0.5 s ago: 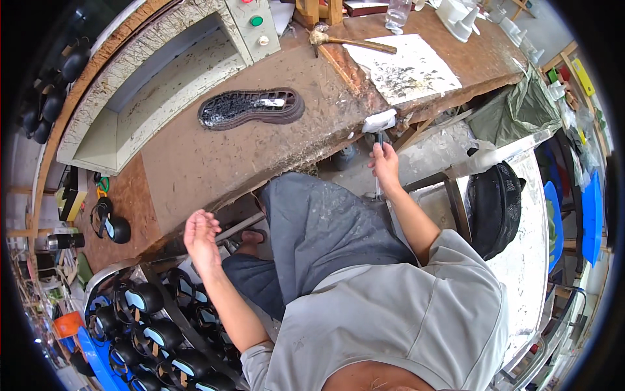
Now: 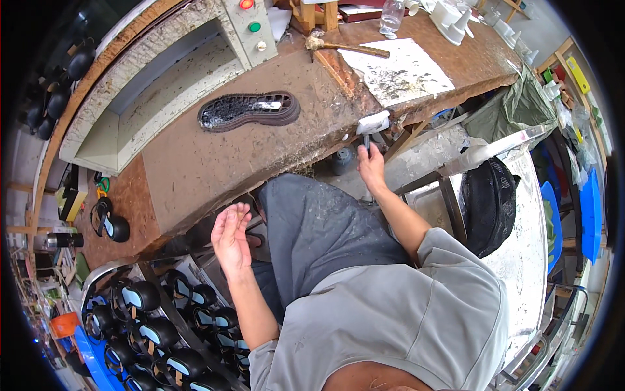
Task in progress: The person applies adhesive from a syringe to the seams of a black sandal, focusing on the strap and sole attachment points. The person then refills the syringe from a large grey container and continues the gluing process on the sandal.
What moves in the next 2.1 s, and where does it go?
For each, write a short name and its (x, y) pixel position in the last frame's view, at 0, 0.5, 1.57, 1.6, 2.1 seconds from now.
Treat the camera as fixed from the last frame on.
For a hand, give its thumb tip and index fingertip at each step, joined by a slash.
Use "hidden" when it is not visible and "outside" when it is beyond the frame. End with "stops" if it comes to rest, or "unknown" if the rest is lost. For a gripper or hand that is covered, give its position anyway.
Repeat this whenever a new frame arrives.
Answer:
syringe with dark end: (368, 150) (262, 224) (271, 256) (269, 254) (238, 230)
left hand: (232, 212)/(236, 206) (204, 228)/(215, 212) (240, 257)/(246, 251) (237, 253)/(245, 248) (205, 223)/(209, 212)
right hand: (359, 149)/(361, 146) (265, 245)/(251, 215) (273, 262)/(260, 260) (269, 260)/(259, 256) (257, 235)/(245, 231)

